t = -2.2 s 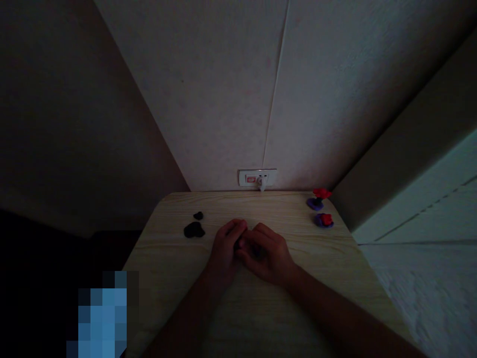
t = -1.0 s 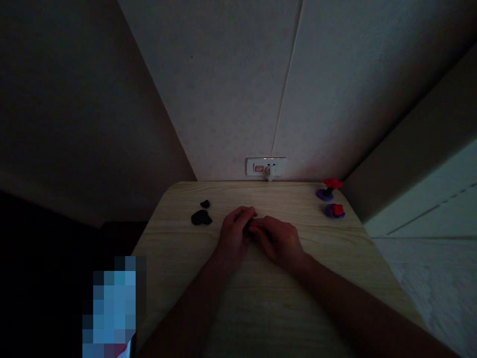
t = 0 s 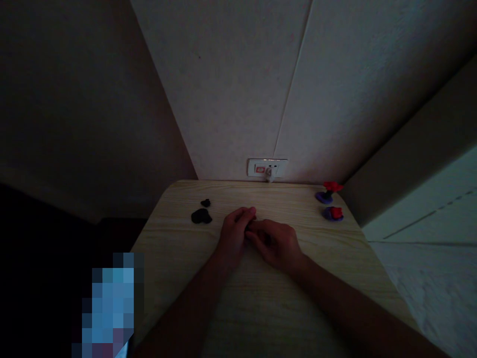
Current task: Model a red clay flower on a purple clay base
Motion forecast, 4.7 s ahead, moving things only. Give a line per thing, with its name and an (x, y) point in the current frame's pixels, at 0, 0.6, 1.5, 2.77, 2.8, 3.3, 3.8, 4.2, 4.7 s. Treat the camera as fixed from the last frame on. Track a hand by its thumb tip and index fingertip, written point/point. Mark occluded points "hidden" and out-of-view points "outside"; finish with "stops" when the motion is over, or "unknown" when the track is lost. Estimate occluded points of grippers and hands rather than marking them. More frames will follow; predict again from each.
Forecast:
dark brown clay piece: (247, 230) (250, 229) (249, 229) (251, 224) (251, 224) (253, 226) (254, 225) (258, 208) (262, 209)
left hand: (257, 209)/(253, 220) (259, 208)/(253, 219) (258, 206)/(252, 217) (260, 208)/(265, 210) (260, 209)/(265, 210) (262, 211)/(266, 214) (261, 209)/(261, 211) (266, 212)/(260, 208) (262, 212)/(261, 200)
right hand: (250, 235)/(249, 232) (253, 231)/(251, 230) (252, 227)/(248, 219) (252, 229)/(247, 217) (252, 228)/(247, 217) (255, 225)/(246, 219) (252, 226)/(247, 212) (258, 214)/(259, 211) (262, 215)/(263, 213)

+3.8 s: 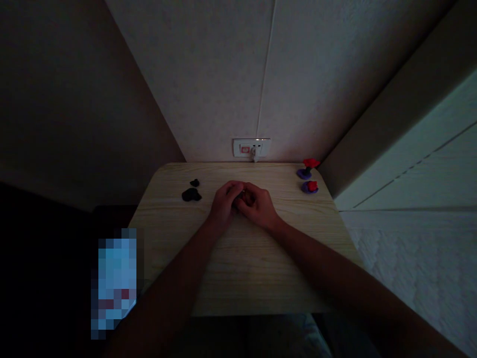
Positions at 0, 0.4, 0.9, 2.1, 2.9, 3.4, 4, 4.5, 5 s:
dark brown clay piece: (238, 199) (241, 184) (244, 184) (242, 191) (242, 184) (241, 187) (243, 185) (243, 188) (241, 184)
left hand: (243, 184)/(244, 187) (246, 186)/(243, 184) (244, 187)/(245, 177) (243, 185)/(245, 185) (244, 186)/(240, 181) stops
right hand: (236, 200)/(232, 188) (241, 189)/(243, 187) (244, 189)/(246, 189) (246, 186)/(238, 179) (245, 185)/(241, 178) (246, 186)/(235, 180) (241, 187)/(240, 179) (246, 184)/(241, 186) (246, 184)/(246, 183)

